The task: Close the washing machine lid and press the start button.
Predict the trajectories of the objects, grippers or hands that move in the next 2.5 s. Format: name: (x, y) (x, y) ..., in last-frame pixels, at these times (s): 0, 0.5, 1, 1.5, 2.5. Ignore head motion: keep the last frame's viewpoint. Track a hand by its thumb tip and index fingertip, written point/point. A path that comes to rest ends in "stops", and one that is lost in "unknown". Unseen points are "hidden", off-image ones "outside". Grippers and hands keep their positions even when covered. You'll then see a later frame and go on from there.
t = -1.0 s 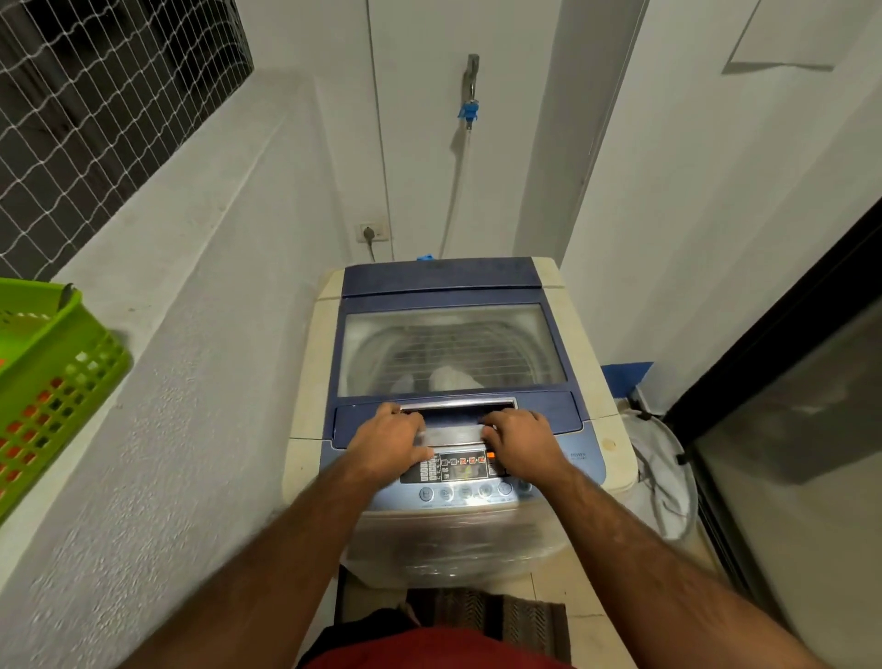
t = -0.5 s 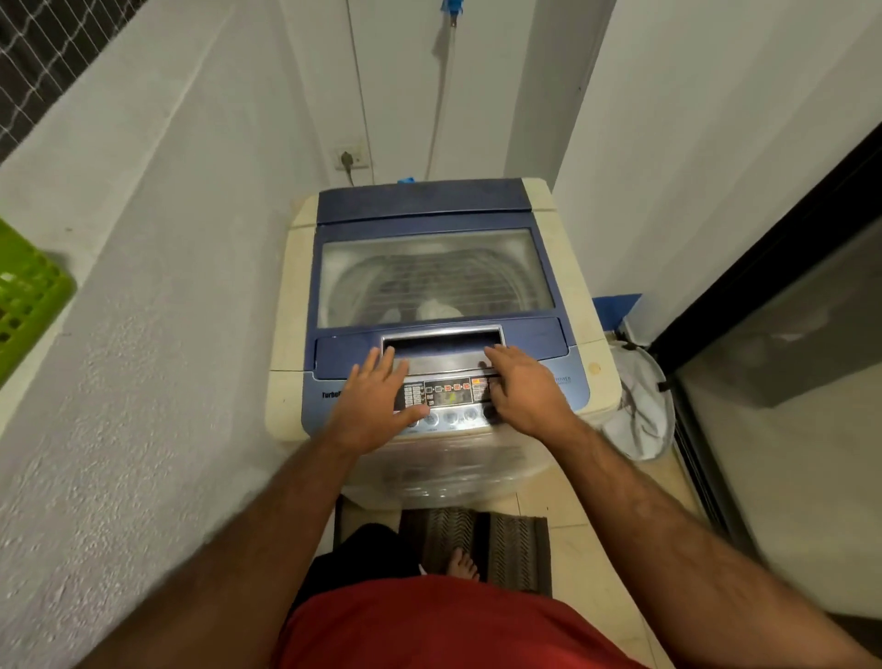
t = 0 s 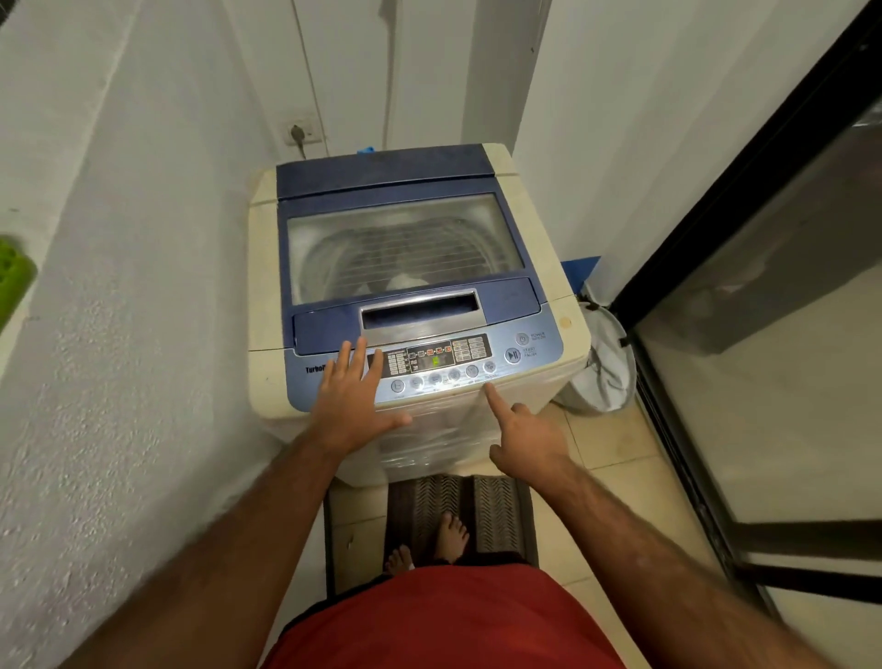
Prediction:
left hand: (412, 417)/(377, 346) (405, 433)/(377, 346) stops
right hand: (494, 443)/(490, 377) (495, 446)/(486, 380) (511, 426)/(496, 358) (503, 421)/(491, 358) (530, 411)/(517, 347)

